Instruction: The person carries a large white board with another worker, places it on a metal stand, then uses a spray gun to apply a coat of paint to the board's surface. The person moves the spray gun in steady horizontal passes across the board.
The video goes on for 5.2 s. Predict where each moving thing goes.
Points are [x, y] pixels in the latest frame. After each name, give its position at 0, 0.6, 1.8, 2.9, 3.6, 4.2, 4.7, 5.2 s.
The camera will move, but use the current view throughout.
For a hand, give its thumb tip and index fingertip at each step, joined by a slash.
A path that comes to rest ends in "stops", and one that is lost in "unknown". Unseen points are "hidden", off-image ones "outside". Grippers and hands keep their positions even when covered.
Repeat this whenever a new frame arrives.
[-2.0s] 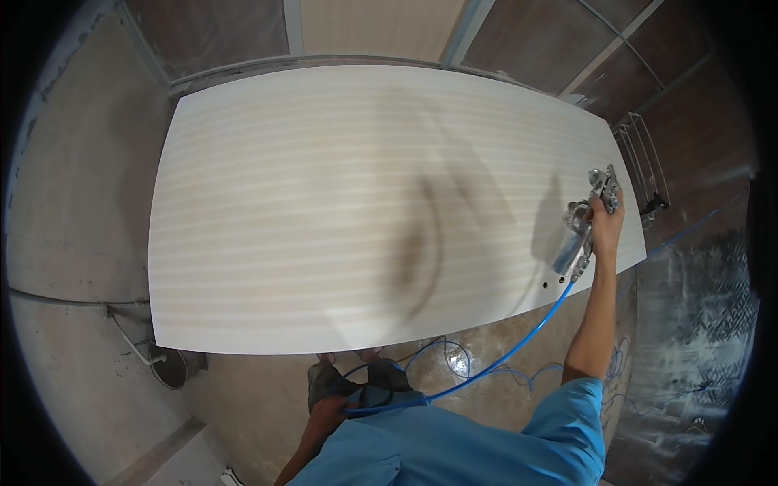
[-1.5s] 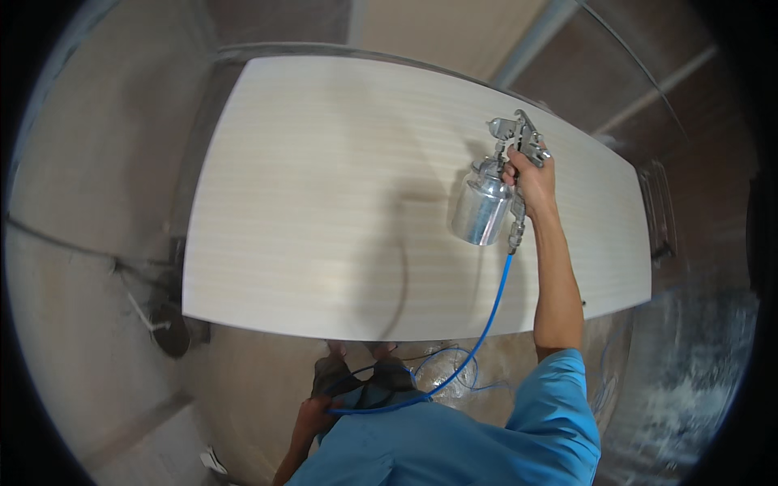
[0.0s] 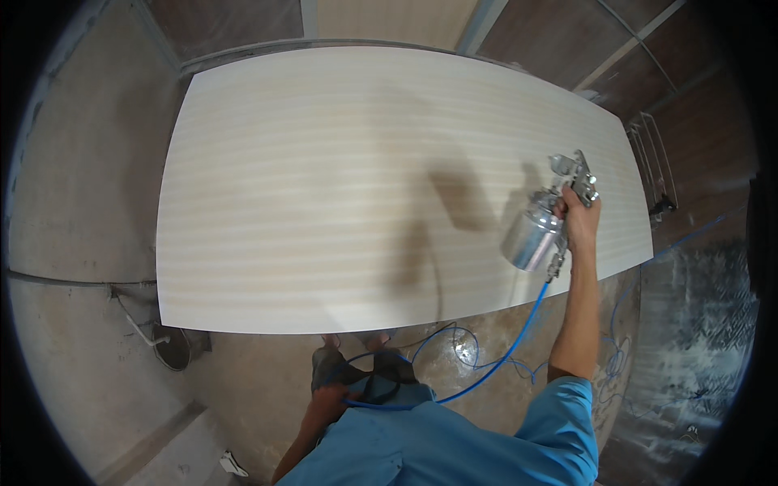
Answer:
metal spray gun with paint cup: [550, 209] [230, 193] [538, 217] [489, 245] [442, 256] [184, 298] [495, 276] [548, 286]
blue air hose: [492, 371] [388, 362] [480, 375] [454, 384] [448, 395] [360, 407] [452, 404] [476, 410]
left hand: [359, 398]/[346, 398] [289, 400]/[282, 403] [360, 402]/[350, 400] [315, 411]/[308, 408] [328, 409]/[322, 407] [287, 416]/[283, 417] [331, 418]/[325, 415] [358, 422]/[353, 418]
right hand: [562, 186]/[565, 183] [229, 163]/[232, 160] [554, 195]/[555, 197] [504, 223]/[507, 213] [469, 230]/[472, 226] [188, 298]/[185, 257] [511, 265]/[518, 253] [566, 278]/[569, 282]

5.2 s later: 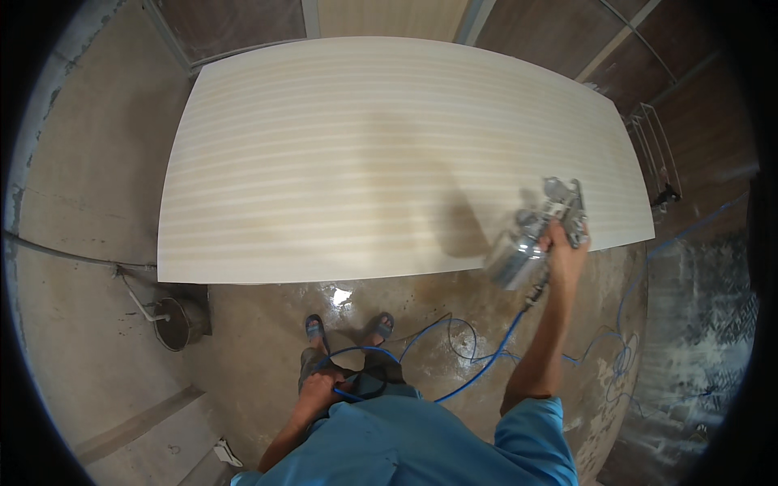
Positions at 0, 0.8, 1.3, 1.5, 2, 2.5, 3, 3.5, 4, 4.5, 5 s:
metal spray gun with paint cup: [536, 228] [185, 254] [502, 239] [556, 254] [339, 259] [190, 276] [534, 266] [445, 285] [187, 311] [455, 282] [524, 298]
blue air hose: [472, 380] [334, 386] [435, 384] [455, 396] [377, 390] [315, 392] [439, 398] [396, 407] [307, 409] [380, 407] [428, 415]
left hand: [346, 388]/[341, 383] [256, 400]/[255, 397] [307, 387]/[304, 383] [336, 392]/[331, 388] [276, 388]/[272, 385] [245, 399]/[241, 398] [321, 398]/[318, 392] [291, 394]/[287, 391] [239, 415]/[237, 415] [292, 397]/[286, 395] [319, 399]/[316, 394]
right hand: [554, 219]/[557, 224] [182, 254]/[190, 211] [516, 231]/[538, 204] [567, 246]/[590, 228] [349, 246]/[351, 249] [192, 282]/[202, 238] [543, 261]/[563, 240] [461, 283]/[470, 277] [188, 319]/[195, 275] [464, 280]/[487, 250] [531, 302]/[549, 279]

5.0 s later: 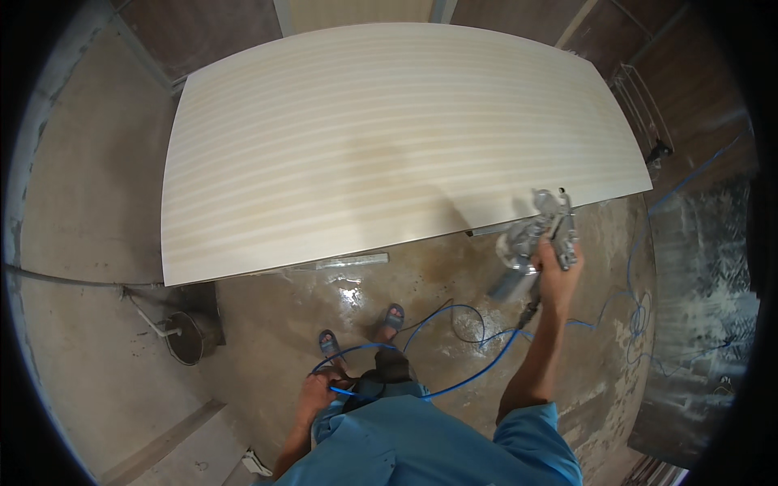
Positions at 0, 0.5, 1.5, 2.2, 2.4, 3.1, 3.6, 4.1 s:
metal spray gun with paint cup: [535, 239] [233, 297] [570, 266] [248, 326] [254, 335] [566, 282] [347, 344] [247, 367]
blue air hose: [456, 386] [330, 403] [464, 399] [333, 415] [338, 415] [474, 407] [366, 418] [334, 425]
left hand: [342, 385]/[338, 380] [263, 414]/[259, 415] [350, 392]/[348, 385] [267, 415]/[262, 414] [273, 413]/[267, 412] [372, 399]/[367, 395] [287, 409]/[283, 410] [275, 432]/[272, 433]
right hand: [543, 241]/[556, 217] [234, 297]/[242, 252] [581, 261]/[604, 239] [255, 333]/[258, 290] [267, 346]/[268, 301] [578, 277]/[596, 253] [358, 343]/[361, 314] [254, 377]/[252, 336]

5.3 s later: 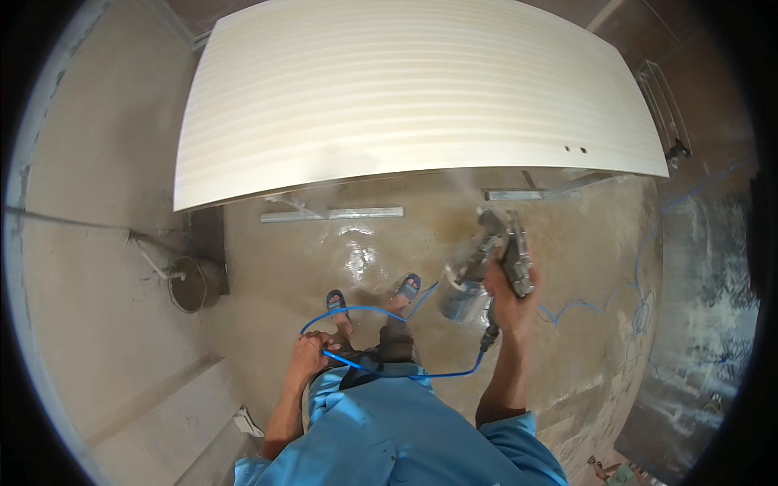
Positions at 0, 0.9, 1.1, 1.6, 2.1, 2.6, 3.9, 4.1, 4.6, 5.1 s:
metal spray gun with paint cup: [484, 261] [245, 278] [369, 268] [592, 248] [487, 204] [526, 208] [591, 27] outside [585, 10] [652, 74]
blue air hose: [413, 375] [334, 371] [373, 367] [472, 357] [425, 339] [436, 326] [623, 163] [595, 132] [627, 137] [673, 175]
left hand: [337, 348]/[329, 346] [286, 372]/[280, 373] [300, 357]/[292, 358] [371, 326]/[368, 322] [369, 324]/[361, 322] [374, 306]/[368, 301] [584, 230]/[575, 229] [589, 214]/[580, 222] [619, 214]/[612, 219] [656, 221]/[650, 227]
right hand: [491, 264]/[502, 236] [251, 283]/[249, 243] [383, 275]/[388, 236] [610, 246]/[626, 232] [493, 220]/[510, 182] [531, 224]/[542, 189] [596, 9]/[596, 11] outside outside [651, 60]/[650, 60]

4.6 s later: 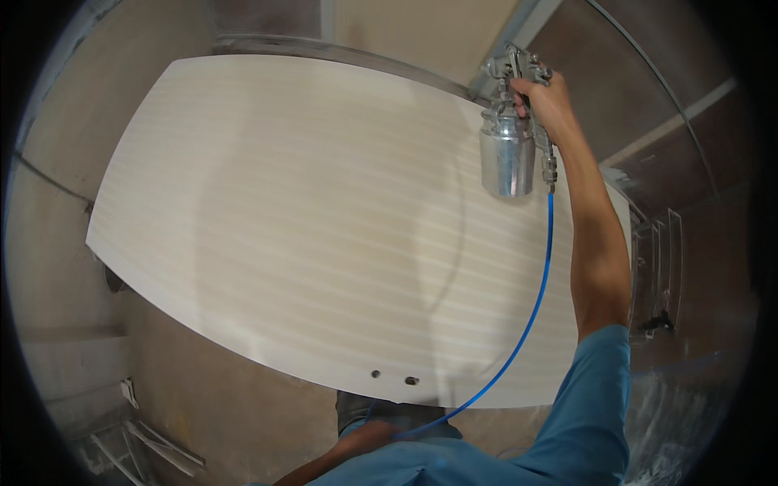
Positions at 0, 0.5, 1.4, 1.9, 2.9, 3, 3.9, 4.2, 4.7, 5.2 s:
metal spray gun with paint cup: [511, 122] [634, 250] [410, 78] [233, 39] [543, 149] [557, 156] [578, 172] [575, 175] [588, 268] [544, 410]
blue air hose: [520, 344] [587, 402] [416, 237] [281, 166] [469, 288] [483, 295] [512, 307] [516, 310] [495, 409] outside
left hand: [409, 441]/[407, 437] [496, 461]/[488, 459] [292, 297]/[299, 306] [204, 249]/[212, 262] [343, 334]/[344, 345] [363, 346]/[363, 355] [410, 380]/[403, 390] [416, 379]/[409, 389] [369, 401]/[374, 401] [316, 407]/[330, 402]
right hand: [514, 81]/[516, 86] [643, 227]/[643, 226] [414, 56]/[416, 58] [232, 22]/[234, 24] [551, 125]/[555, 120] [563, 131]/[567, 125] [586, 150]/[587, 148] [586, 153]/[587, 152] [600, 242]/[601, 240] [565, 389]/[581, 380]

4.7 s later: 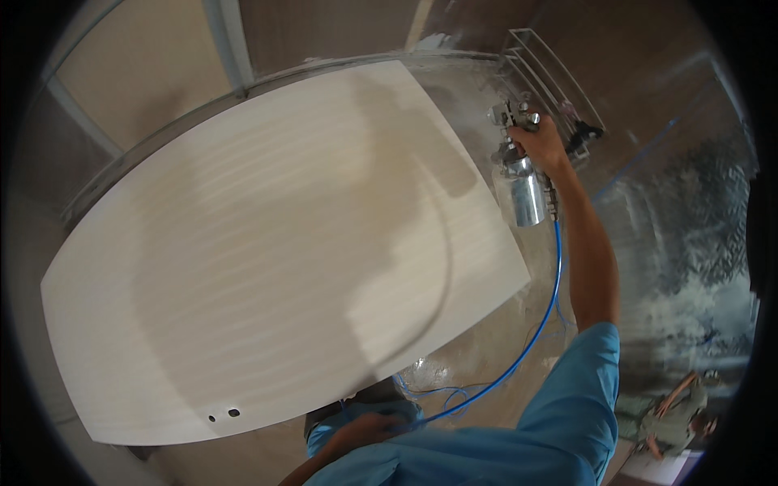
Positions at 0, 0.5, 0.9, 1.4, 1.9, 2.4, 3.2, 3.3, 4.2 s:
metal spray gun with paint cup: [518, 162] [571, 332] [565, 282] [477, 96] [515, 176] [397, 147] [190, 217] [259, 179] [182, 246]
blue air hose: [523, 355] [510, 464] [517, 431] [490, 304] [533, 358] [434, 364] [355, 384] [378, 362] [333, 394]
left hand: [405, 433]/[410, 426] [369, 464]/[378, 449] [377, 453]/[384, 439] [408, 419]/[408, 417] [391, 426]/[395, 414] [342, 451]/[344, 436] [291, 468]/[293, 458] [302, 462]/[303, 454] [280, 474]/[278, 467]
right hand: [513, 128]/[512, 124] [579, 303]/[588, 279] [569, 249]/[576, 227] [475, 69]/[471, 55] [513, 132]/[514, 119] [401, 103]/[404, 101] [179, 182]/[178, 175] [253, 142]/[251, 134] [169, 204]/[172, 204]

